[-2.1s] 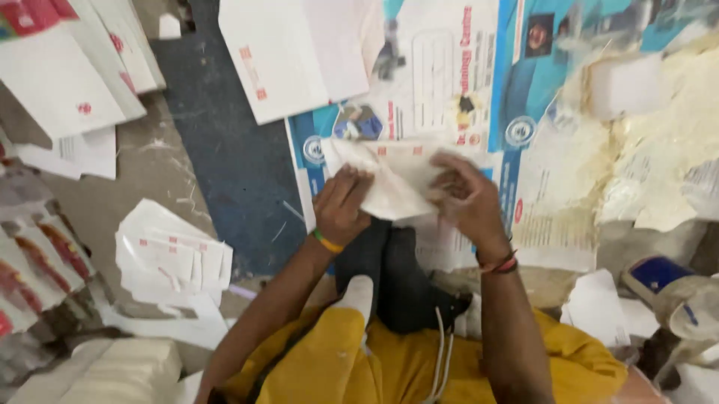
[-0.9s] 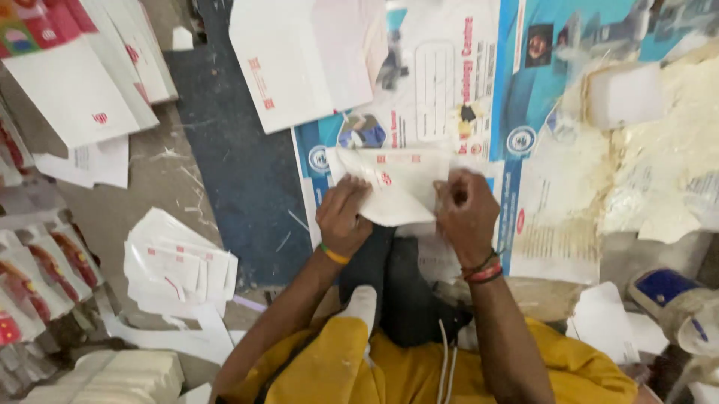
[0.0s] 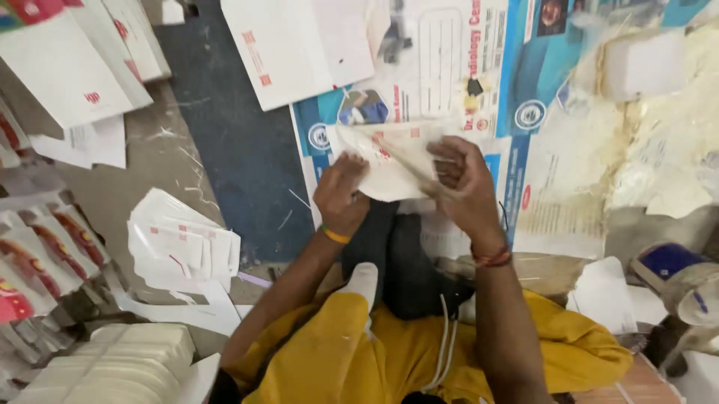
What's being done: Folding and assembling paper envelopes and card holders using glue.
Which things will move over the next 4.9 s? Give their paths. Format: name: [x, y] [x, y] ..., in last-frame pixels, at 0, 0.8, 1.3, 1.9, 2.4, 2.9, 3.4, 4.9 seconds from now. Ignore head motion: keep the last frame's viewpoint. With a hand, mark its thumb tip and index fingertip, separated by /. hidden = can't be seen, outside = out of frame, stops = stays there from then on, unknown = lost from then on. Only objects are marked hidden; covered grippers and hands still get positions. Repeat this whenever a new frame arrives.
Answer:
stack of white printed envelope blanks: [394, 162] [398, 160] [388, 167] [391, 166] [385, 158] [416, 154] [403, 133] [383, 156]
left hand: [356, 192]/[363, 171] [360, 185]/[364, 167] [361, 189]/[362, 168] [359, 181]/[357, 162] [367, 178]/[357, 165] [381, 186]/[371, 171] [373, 173]/[359, 160] [360, 188]/[349, 173]
right hand: [428, 182]/[439, 151] [430, 170]/[446, 153] [428, 177]/[432, 147] [418, 161]/[433, 138] [428, 154]/[431, 145] [436, 147]/[454, 113] [436, 129]/[442, 97] [407, 180]/[428, 151]

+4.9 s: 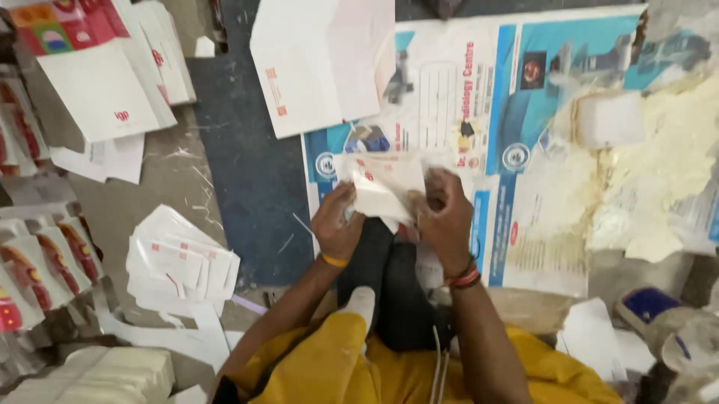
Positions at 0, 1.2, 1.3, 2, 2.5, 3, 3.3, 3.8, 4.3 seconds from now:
stack of white printed envelope blanks: [388, 187] [390, 202] [394, 204] [430, 209] [450, 228] [452, 209] [459, 273] stops
stack of white printed envelope blanks: [321, 58] [321, 58] [321, 58] [321, 58] [321, 58] [321, 58] [326, 47] [332, 49] [444, 226]
left hand: [364, 218]/[355, 203] [376, 215]/[366, 195] [374, 223]/[360, 199] [413, 225]/[416, 184] [441, 228]/[443, 164] [450, 226]/[446, 156] [330, 125]/[315, 96] [323, 116]/[319, 90] [352, 216]/[325, 163]
right hand: [408, 211]/[427, 186] [404, 207]/[421, 178] [406, 209]/[421, 188] [410, 240]/[417, 223] [494, 238]/[512, 199] [506, 188]/[503, 165] [425, 142]/[436, 127] [367, 61]/[375, 49] [457, 229]/[465, 202]

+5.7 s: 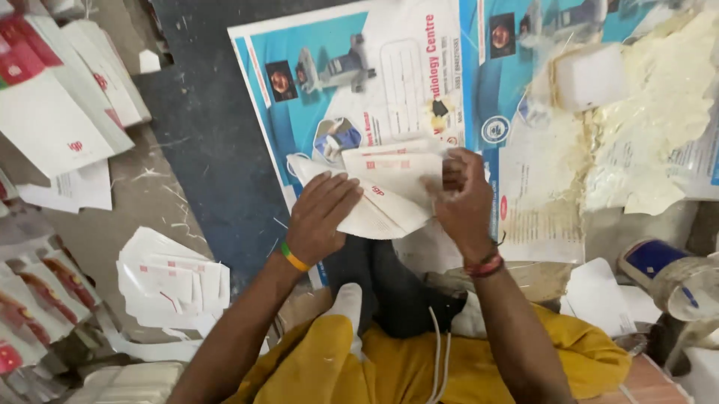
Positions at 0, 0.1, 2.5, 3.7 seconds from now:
stack of white printed envelope blanks: [380, 193] [378, 201] [360, 238] [371, 214]
left hand: [339, 219]/[357, 194] [343, 215]/[352, 191] [355, 228]/[352, 213] [332, 218]/[334, 199]
right hand: [431, 178]/[441, 164] [411, 207]/[425, 158] unknown

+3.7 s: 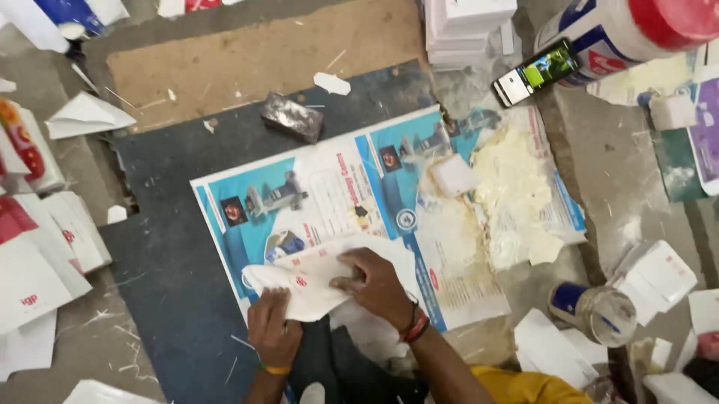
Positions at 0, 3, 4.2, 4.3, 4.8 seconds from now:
stack of white printed envelope blanks: [315, 281] [301, 255] [301, 300] [293, 270] [279, 256]
right hand: [347, 271]/[350, 255] [318, 271]/[329, 255] [321, 307]/[326, 288] [306, 312]/[308, 277] [304, 271]/[310, 248]

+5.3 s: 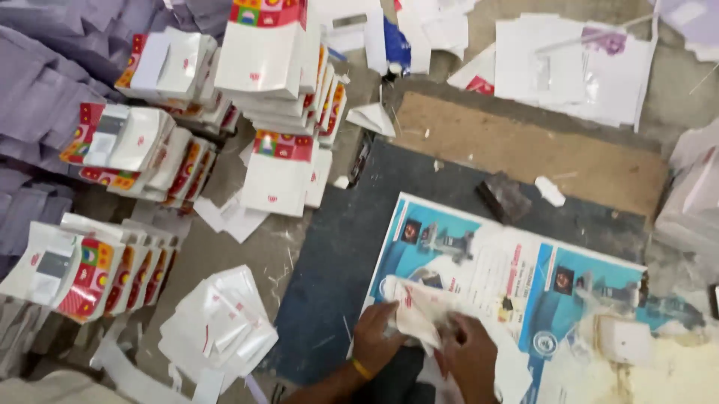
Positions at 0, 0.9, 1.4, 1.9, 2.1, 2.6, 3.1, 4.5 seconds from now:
stack of white printed envelope blanks: [420, 313] [411, 308] [464, 339] [453, 354] [459, 340] [454, 342] [455, 359] [442, 344]
left hand: [408, 324]/[393, 299] [400, 352]/[380, 290] [421, 323]/[435, 300] [438, 319]/[445, 289] [439, 341]/[448, 282] [435, 341]/[438, 287] [435, 351]/[441, 287] [435, 382]/[456, 335]
right hand: [450, 323]/[457, 314] [430, 329]/[437, 314] [434, 322]/[442, 298] outside outside/[463, 392] [459, 370]/[454, 351] outside [467, 342]/[478, 346]

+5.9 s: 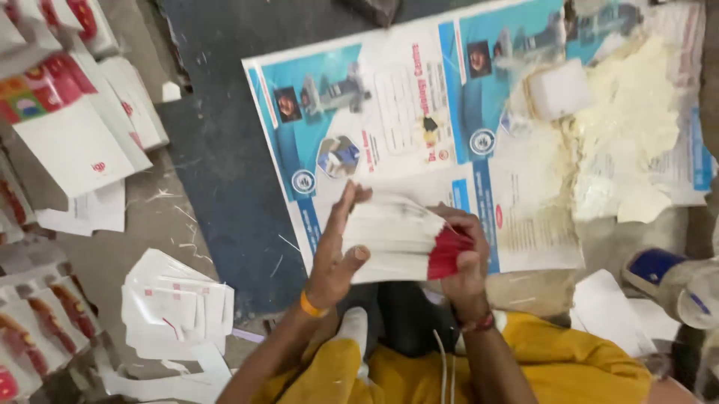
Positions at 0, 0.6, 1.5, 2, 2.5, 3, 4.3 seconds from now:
stack of white printed envelope blanks: [402, 240] [403, 243] [402, 245] [385, 245] [380, 239] [387, 220] [389, 224]
left hand: [365, 250]/[350, 183] [368, 221]/[375, 209] [368, 212]/[367, 190] [370, 241]/[369, 228] [358, 215]/[355, 217] [358, 232]/[357, 193] [355, 221]/[359, 206]
right hand: [471, 257]/[445, 221] [359, 300]/[385, 231] [469, 233]/[459, 196] [375, 265]/[397, 248] [387, 247]/[396, 216] [414, 239]/[433, 212] [387, 282]/[382, 250]

